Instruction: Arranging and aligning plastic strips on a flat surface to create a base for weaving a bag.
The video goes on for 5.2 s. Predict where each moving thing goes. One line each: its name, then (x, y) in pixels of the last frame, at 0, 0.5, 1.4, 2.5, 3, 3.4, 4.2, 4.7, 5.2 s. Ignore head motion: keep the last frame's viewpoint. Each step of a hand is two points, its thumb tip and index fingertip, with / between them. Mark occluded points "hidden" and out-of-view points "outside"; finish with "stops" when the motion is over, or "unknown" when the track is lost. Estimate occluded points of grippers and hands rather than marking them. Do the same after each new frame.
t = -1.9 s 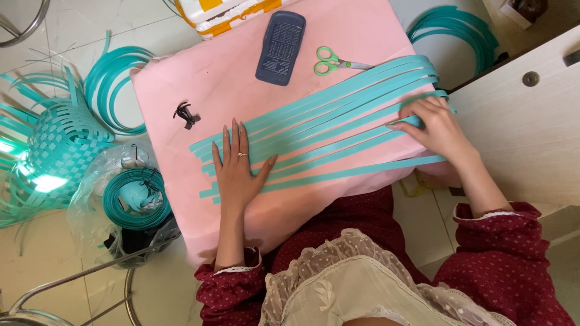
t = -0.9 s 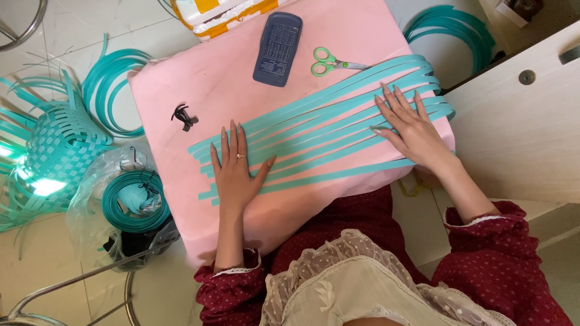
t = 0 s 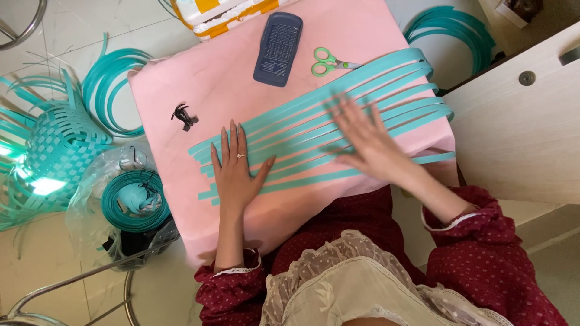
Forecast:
set of flat teal plastic strips: (322, 127) (319, 126) (316, 125) (311, 130) (302, 132) stops
right hand: (329, 159)/(327, 110) (344, 147)/(344, 102) (384, 142)/(424, 87) (254, 181)/(243, 134) (243, 188)/(226, 147) (241, 187)/(227, 147) (241, 185)/(225, 148) (229, 188)/(217, 142) (229, 186)/(220, 142)

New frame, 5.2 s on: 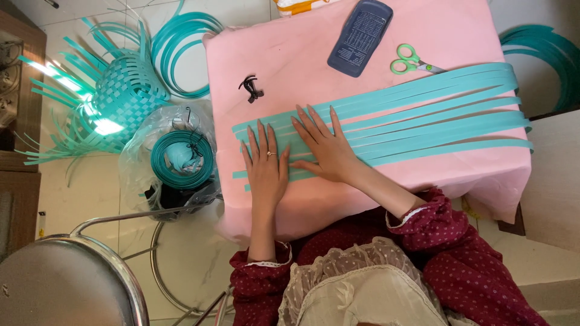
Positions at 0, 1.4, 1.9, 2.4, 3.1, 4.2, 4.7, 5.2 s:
left hand: (289, 150)/(271, 125) (291, 152)/(277, 131) (293, 152)/(271, 126) (296, 144)/(270, 118) (296, 145)/(270, 117) (295, 165)/(272, 139) (289, 165)/(264, 141) (291, 168)/(261, 143)

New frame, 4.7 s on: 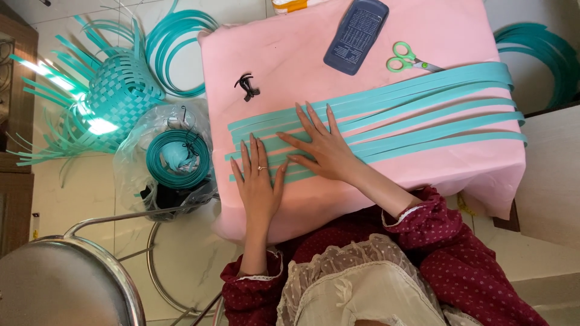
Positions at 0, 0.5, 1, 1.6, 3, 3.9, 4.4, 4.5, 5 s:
left hand: (286, 165)/(260, 140) (288, 168)/(258, 142) (303, 172)/(275, 147) (297, 166)/(271, 139) (304, 181)/(281, 152) (286, 177)/(268, 151) (291, 186)/(275, 161) (291, 186)/(275, 161) (298, 188)/(273, 161)
right hand: (287, 157)/(276, 136) (288, 157)/(276, 138) (288, 157)/(276, 137) (289, 157)/(277, 137) (288, 157)/(283, 124) stops

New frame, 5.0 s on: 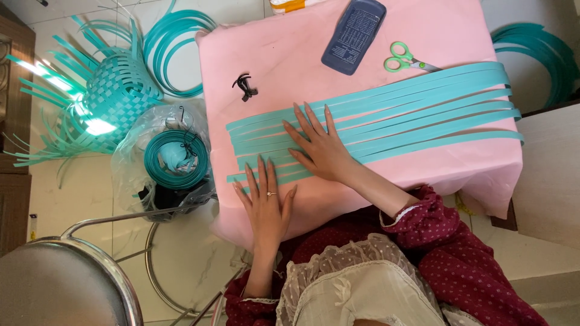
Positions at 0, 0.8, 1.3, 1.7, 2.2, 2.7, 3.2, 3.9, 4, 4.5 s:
left hand: (296, 188)/(270, 161) (316, 192)/(298, 165) (299, 191)/(281, 169) (299, 191)/(284, 168) (302, 195)/(287, 171) (302, 194)/(285, 167) (309, 195)/(295, 167) (313, 194)/(298, 165) (313, 193)/(298, 164) (291, 166)/(281, 139)

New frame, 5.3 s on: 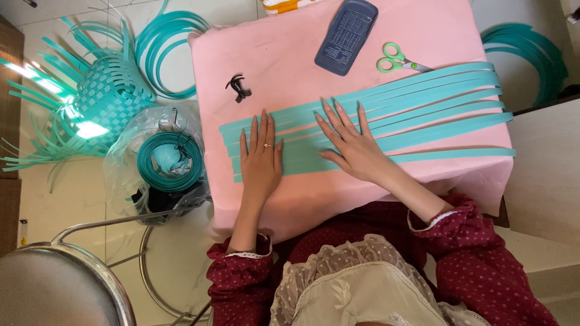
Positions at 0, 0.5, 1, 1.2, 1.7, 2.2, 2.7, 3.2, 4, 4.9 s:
left hand: (281, 143)/(271, 117) (285, 144)/(273, 117) (287, 144)/(272, 117) (286, 145)/(272, 118) (288, 145)/(272, 118) (292, 149)/(271, 119) (293, 148)/(271, 117) (294, 148)/(272, 119) (294, 150)/(273, 119) (285, 147)/(273, 120)

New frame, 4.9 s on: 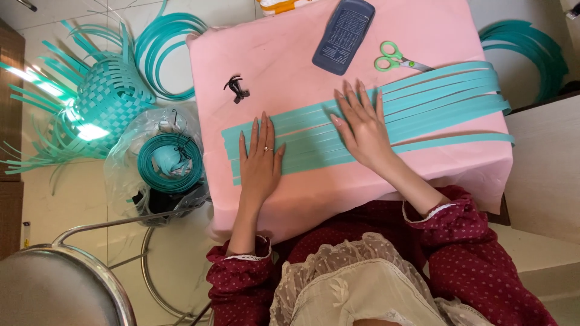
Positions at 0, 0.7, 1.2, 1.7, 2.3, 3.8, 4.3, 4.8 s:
right hand: (330, 120)/(332, 94) (295, 155)/(289, 120) (293, 155)/(288, 120) (294, 154)/(286, 125) (294, 154)/(288, 126) (295, 154)/(291, 120) (295, 154)/(294, 117) (294, 155)/(296, 115)

